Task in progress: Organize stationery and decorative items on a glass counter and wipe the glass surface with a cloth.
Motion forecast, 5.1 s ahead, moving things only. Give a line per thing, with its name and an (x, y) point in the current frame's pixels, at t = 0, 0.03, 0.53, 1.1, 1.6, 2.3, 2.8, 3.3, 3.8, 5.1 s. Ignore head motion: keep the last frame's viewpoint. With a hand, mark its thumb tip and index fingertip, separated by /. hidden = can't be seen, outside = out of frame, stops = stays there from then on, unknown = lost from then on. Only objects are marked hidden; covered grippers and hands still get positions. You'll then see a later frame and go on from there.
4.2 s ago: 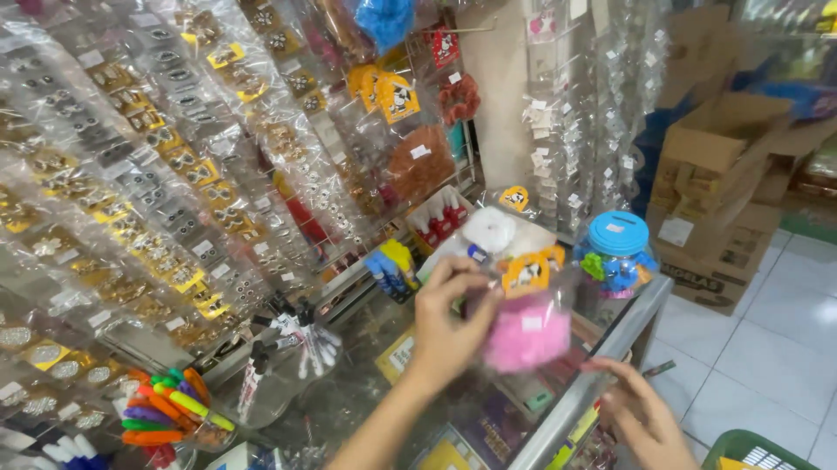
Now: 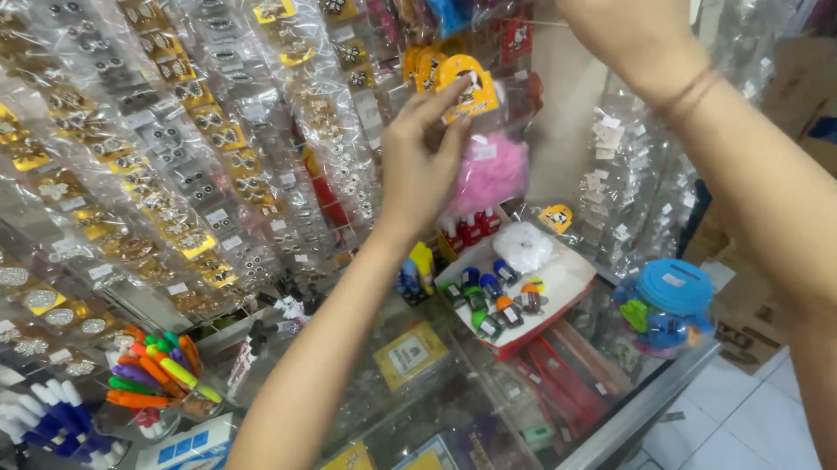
pink scrunchie packet: (485, 154) (492, 152) (502, 156) (511, 167) (521, 166) (521, 182) (514, 164) (512, 167) (487, 169) hidden
left hand: (464, 123)/(463, 83) (472, 119)/(470, 77) (483, 117)/(477, 75) (492, 124)/(479, 91) (508, 119)/(478, 96) (516, 119)/(498, 106) (496, 103)/(487, 75) (496, 101)/(482, 73) (476, 108)/(466, 85) unknown

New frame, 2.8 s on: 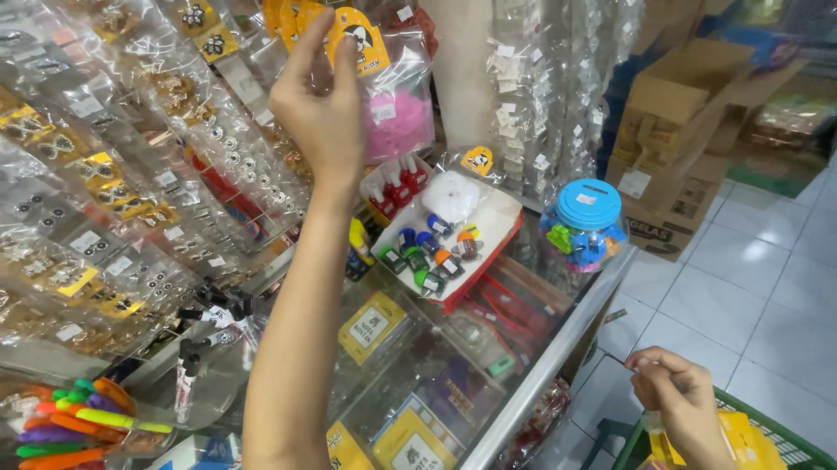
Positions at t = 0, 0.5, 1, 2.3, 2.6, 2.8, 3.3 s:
pink scrunchie packet: (387, 104) (384, 108) (364, 116) hidden hidden hidden hidden
left hand: (347, 40)/(328, 10) (343, 37)/(321, 8) (332, 51)/(314, 27) unknown
right hand: (643, 363)/(631, 370) (635, 363)/(622, 373) (627, 368)/(614, 376) outside outside outside outside

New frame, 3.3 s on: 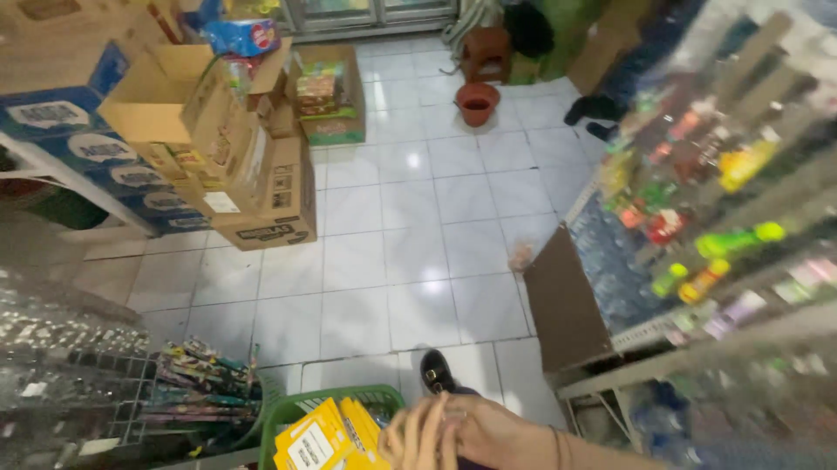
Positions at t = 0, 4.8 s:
green basket of notebooks: (330, 433) outside
left hand: (457, 430)/(447, 409) outside
right hand: (446, 400)/(432, 412) outside

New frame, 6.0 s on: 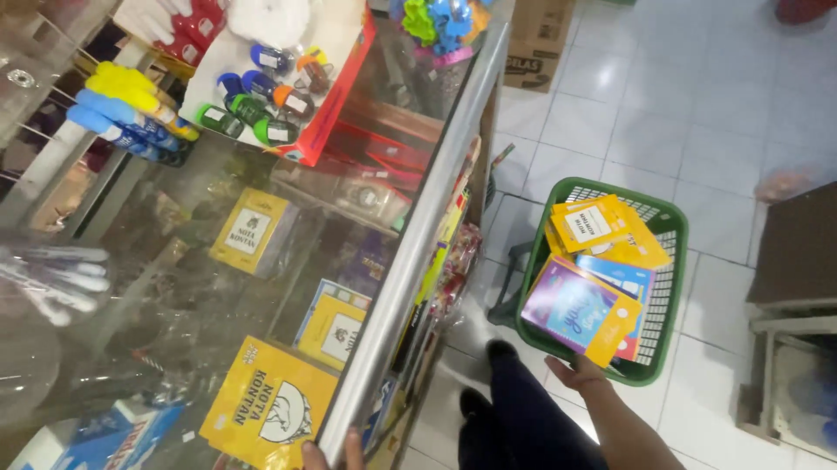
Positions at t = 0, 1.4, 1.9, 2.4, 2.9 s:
white scrunchie packet: hidden (303, 74) (297, 73) (318, 105) outside
green basket of notebooks: (602, 281) (599, 187) hidden hidden hidden
right hand: (556, 351)/(558, 346) (547, 209)/(540, 214) outside outside outside

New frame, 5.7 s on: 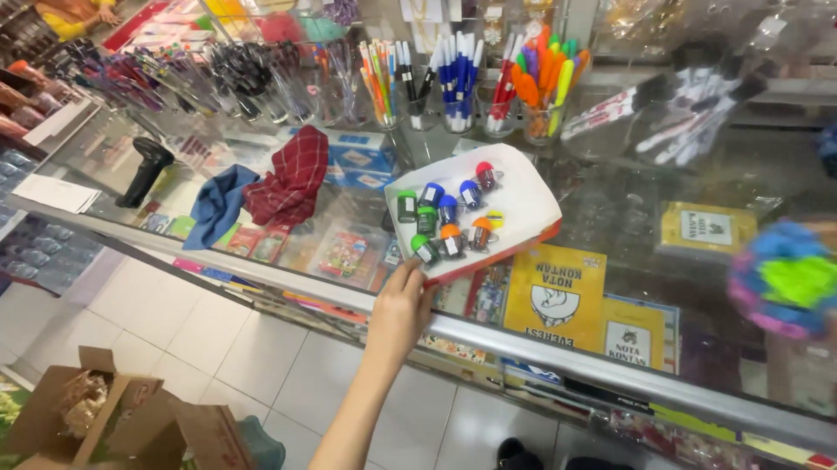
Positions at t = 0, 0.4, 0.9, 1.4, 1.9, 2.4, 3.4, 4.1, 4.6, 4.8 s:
white and red tray of sharpeners: (471, 214) (461, 229) stops
jar with blue lid: hidden (567, 196) (516, 189) (535, 195) stops
blue cloth: (218, 205) (218, 205) (223, 206) (241, 256) (651, 369) outside outside stops
tray of blue and yellow glue sticks: outside outside outside outside outside outside outside (821, 218) (622, 300) (561, 294)
yellow box of red bottles: outside outside outside outside outside outside outside outside (803, 226) (704, 221)
left hand: (435, 288)/(423, 280) (302, 229)/(281, 207) (217, 238)/(193, 214) (194, 286)/(218, 252) (627, 397)/(631, 359) outside outside (798, 273)/(781, 189) (612, 358)/(578, 275) (558, 348)/(521, 277)

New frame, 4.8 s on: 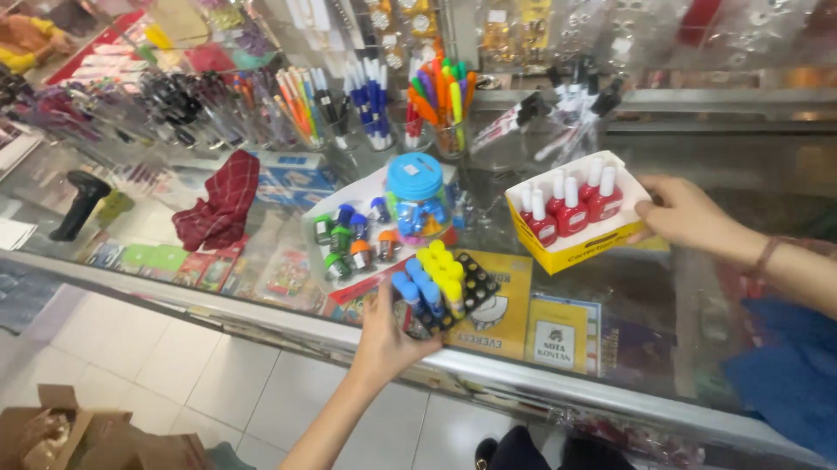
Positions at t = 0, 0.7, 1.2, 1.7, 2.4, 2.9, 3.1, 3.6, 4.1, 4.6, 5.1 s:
blue cloth: (789, 379) (789, 379) (803, 391) (777, 423) (765, 351) (775, 288) (793, 225) outside outside outside outside
tray of blue and yellow glue sticks: (442, 287) (415, 272) (410, 269) (410, 269) (410, 269) (410, 269) hidden hidden hidden hidden hidden
yellow box of red bottles: (577, 211) (504, 197) stops
left hand: (442, 338)/(405, 274) (416, 328)/(359, 262) (505, 362)/(504, 333) (760, 382)/(803, 350) (681, 362)/(713, 298) (781, 333)/(782, 283) (827, 263)/(803, 216) outside outside outside (824, 285)/outside
right hand: (643, 206)/(626, 191) (598, 216)/(608, 184) outside (762, 433)/(801, 349) (831, 416)/(821, 348) (802, 324)/(796, 275) (814, 255)/(816, 216) outside outside outside outside

